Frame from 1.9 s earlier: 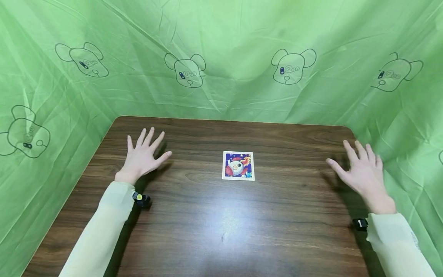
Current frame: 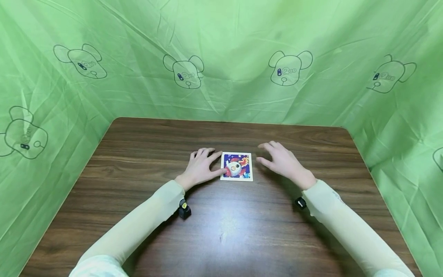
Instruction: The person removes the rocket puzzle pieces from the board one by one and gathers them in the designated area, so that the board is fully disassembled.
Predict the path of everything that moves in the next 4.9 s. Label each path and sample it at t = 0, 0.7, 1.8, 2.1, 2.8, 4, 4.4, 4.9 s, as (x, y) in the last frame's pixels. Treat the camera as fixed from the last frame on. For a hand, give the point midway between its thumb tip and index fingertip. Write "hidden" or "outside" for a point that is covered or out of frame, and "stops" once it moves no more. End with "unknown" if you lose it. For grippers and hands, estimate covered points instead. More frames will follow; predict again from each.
right hand: (258, 154) (234, 158) (227, 160) stops

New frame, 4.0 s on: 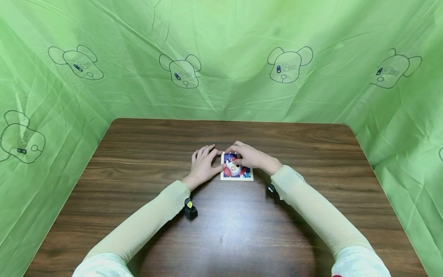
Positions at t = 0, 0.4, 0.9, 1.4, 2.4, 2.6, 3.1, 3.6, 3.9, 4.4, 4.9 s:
purple corner puzzle piece: (228, 157) (229, 157) (229, 156) (229, 155) (257, 149) (264, 149) (271, 154) stops
right hand: (228, 158) (228, 158) (227, 157) (228, 157) (258, 151) (265, 151) (273, 155) (274, 155) (274, 156) (274, 156) (266, 154)

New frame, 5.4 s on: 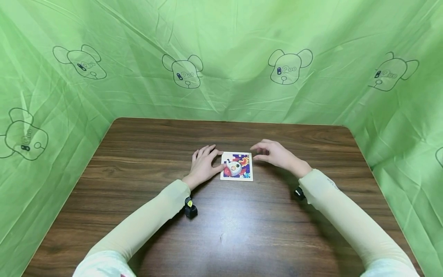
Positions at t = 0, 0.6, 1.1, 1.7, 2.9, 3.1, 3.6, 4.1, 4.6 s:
right hand: (252, 155) (238, 160) (236, 160) (235, 160) (235, 162) (235, 162) (235, 162) (236, 161) (238, 157)

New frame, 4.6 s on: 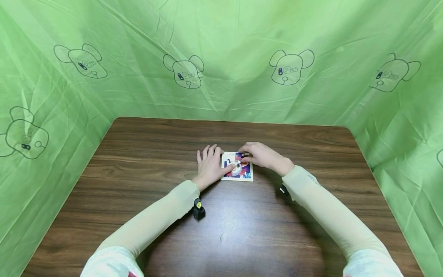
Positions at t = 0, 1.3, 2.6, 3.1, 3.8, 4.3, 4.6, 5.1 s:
purple and red puzzle piece: (239, 156) (274, 153) (283, 157) stops
right hand: (239, 157) (277, 153) (286, 157) (286, 157) (286, 156) (280, 154) (272, 155) (258, 157)

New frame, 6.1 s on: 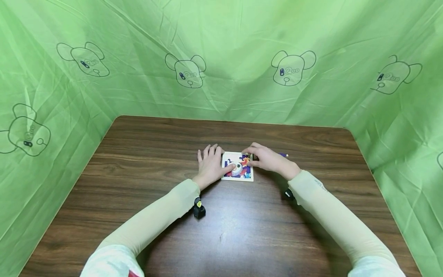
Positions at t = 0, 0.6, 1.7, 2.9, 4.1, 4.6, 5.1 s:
purple and yellow puzzle piece: (246, 158) (246, 158) (246, 158) (246, 157) (258, 155) (278, 155) (294, 155)
right hand: (244, 160) (243, 161) (243, 161) (243, 161) (258, 157) (280, 154) (296, 156)

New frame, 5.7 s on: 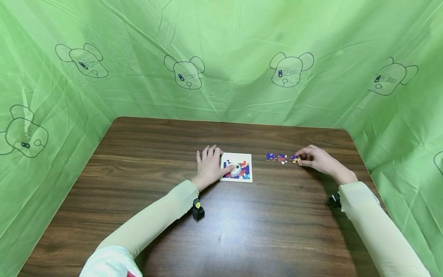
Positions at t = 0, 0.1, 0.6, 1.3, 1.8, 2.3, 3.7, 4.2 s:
right hand: (298, 160) (298, 160) (298, 160) (297, 157) (280, 155) (261, 160) (237, 168) (231, 165)

